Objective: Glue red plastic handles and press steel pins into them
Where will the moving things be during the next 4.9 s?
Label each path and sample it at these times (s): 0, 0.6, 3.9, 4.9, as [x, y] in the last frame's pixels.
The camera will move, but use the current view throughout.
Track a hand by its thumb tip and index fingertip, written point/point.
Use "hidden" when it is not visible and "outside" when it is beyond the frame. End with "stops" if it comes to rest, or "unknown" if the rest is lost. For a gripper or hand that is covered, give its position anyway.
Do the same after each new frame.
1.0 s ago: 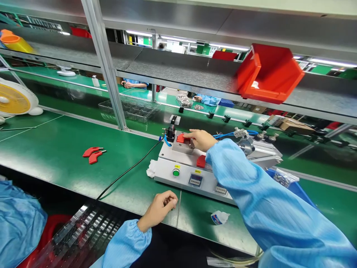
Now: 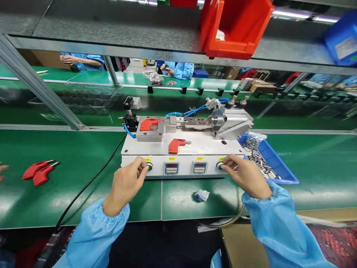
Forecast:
red plastic handle: hidden hidden [344, 235] [164, 201]
small white glue bottle: [201, 196] [201, 196] [201, 196] [194, 202]
left hand: [145, 165]/[143, 168] [178, 153]/[174, 145] [154, 214]/[158, 216] [167, 202]/[166, 192]
right hand: [221, 162]/[223, 163] [220, 169]/[218, 176] outside [192, 201]/[191, 192]

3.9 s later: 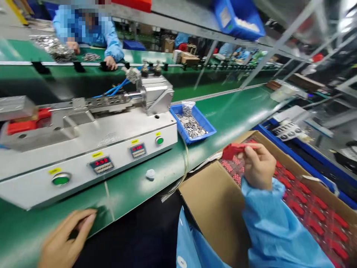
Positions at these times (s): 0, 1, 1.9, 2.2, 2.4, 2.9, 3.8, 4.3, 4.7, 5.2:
red plastic handle: [234, 150] [108, 196] [107, 196] [106, 196] [107, 195] [108, 195] [107, 196] [107, 196] [108, 197] [117, 201]
small white glue bottle: [150, 175] [141, 179] [134, 190] [138, 186] [145, 177] [131, 186] [139, 180] [139, 181] [139, 173] [144, 173]
left hand: [98, 215]/[104, 214] [111, 195]/[111, 185] [110, 195]/[110, 186] [108, 194]/[110, 186] [110, 194]/[110, 186] [110, 195]/[111, 186] [110, 195]/[112, 186] [110, 195]/[112, 186] [111, 194]/[112, 186] [116, 199]/[116, 190]
right hand: [242, 146]/[240, 148] [139, 179]/[138, 171] [132, 189]/[131, 181] [134, 187]/[134, 179] [143, 177]/[145, 171] [132, 179]/[133, 182] [139, 177]/[141, 175] [140, 178]/[141, 175] [142, 175]/[142, 169] [168, 158]/[165, 150]

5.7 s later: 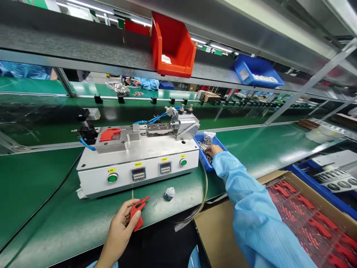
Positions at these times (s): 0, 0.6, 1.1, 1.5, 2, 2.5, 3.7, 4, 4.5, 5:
red plastic handle: [109, 134] [109, 134] [109, 134] [109, 134] [105, 113] [142, 146] stops
red plastic handle: [137, 211] [140, 206] [140, 202] [139, 202] [137, 204] [104, 146] [112, 127] [109, 129] [106, 133] [106, 133]
steel pin: hidden [186, 138] [125, 122] hidden hidden hidden hidden hidden hidden hidden
left hand: [139, 208]/[137, 200] [142, 203]/[143, 197] [142, 200]/[142, 195] [141, 200]/[143, 195] [139, 199]/[141, 196] [102, 141]/[106, 140] [106, 130]/[109, 134] [98, 137]/[103, 139] [103, 174]/[104, 175] [120, 166]/[117, 167]
right hand: [200, 145]/[202, 145] [184, 137]/[189, 137] [127, 120]/[122, 122] [121, 122]/[117, 123] [116, 112]/[114, 113] [149, 144]/[147, 144] [151, 145]/[146, 138] [167, 143]/[164, 140] [179, 157]/[182, 156] [181, 159]/[183, 161]

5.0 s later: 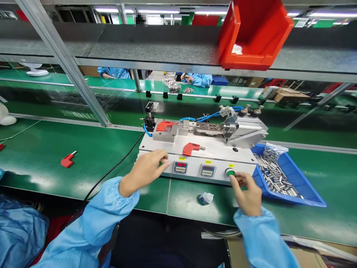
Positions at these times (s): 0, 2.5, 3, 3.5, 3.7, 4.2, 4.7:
red plastic handle: hidden hidden hidden outside [239, 261] [171, 196] [166, 197]
right hand: [231, 173]/[232, 175] [220, 200]/[219, 200] unknown

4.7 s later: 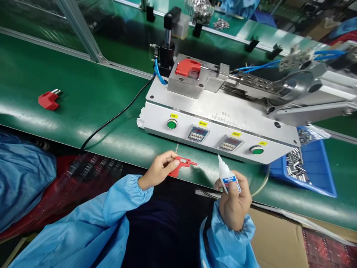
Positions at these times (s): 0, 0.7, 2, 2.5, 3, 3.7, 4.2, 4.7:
small white glue bottle: [228, 179] [218, 182] [220, 183] [207, 179] [207, 180] [221, 174] [229, 176] [229, 176]
right hand: [232, 179]/[223, 173] [215, 177]/[211, 176] [216, 180]/[215, 177] [204, 178]/[204, 176] [202, 179]/[204, 176] [211, 174]/[215, 168] [313, 162]/[306, 161] [305, 149]/[309, 155]

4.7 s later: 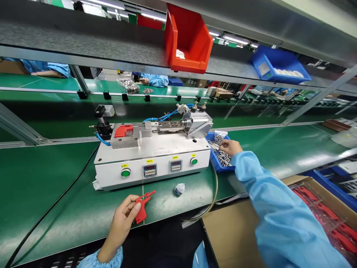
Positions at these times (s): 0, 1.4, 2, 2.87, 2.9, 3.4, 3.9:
red plastic handle: [123, 131] [123, 131] [132, 111] [161, 141] stops
red plastic handle: [141, 207] [142, 197] [142, 194] [130, 124] stops
left hand: [140, 200]/[141, 204] [140, 191]/[142, 195] [139, 192]/[143, 189] [125, 120]/[130, 121] [125, 121]/[130, 122] [131, 128]/[129, 130] [129, 166]/[134, 166]
right hand: [215, 145]/[218, 147] [135, 120]/[131, 122] [137, 113]/[139, 115] [198, 172]/[196, 166] [199, 172]/[198, 167] [200, 162]/[198, 160] [196, 157]/[196, 155]

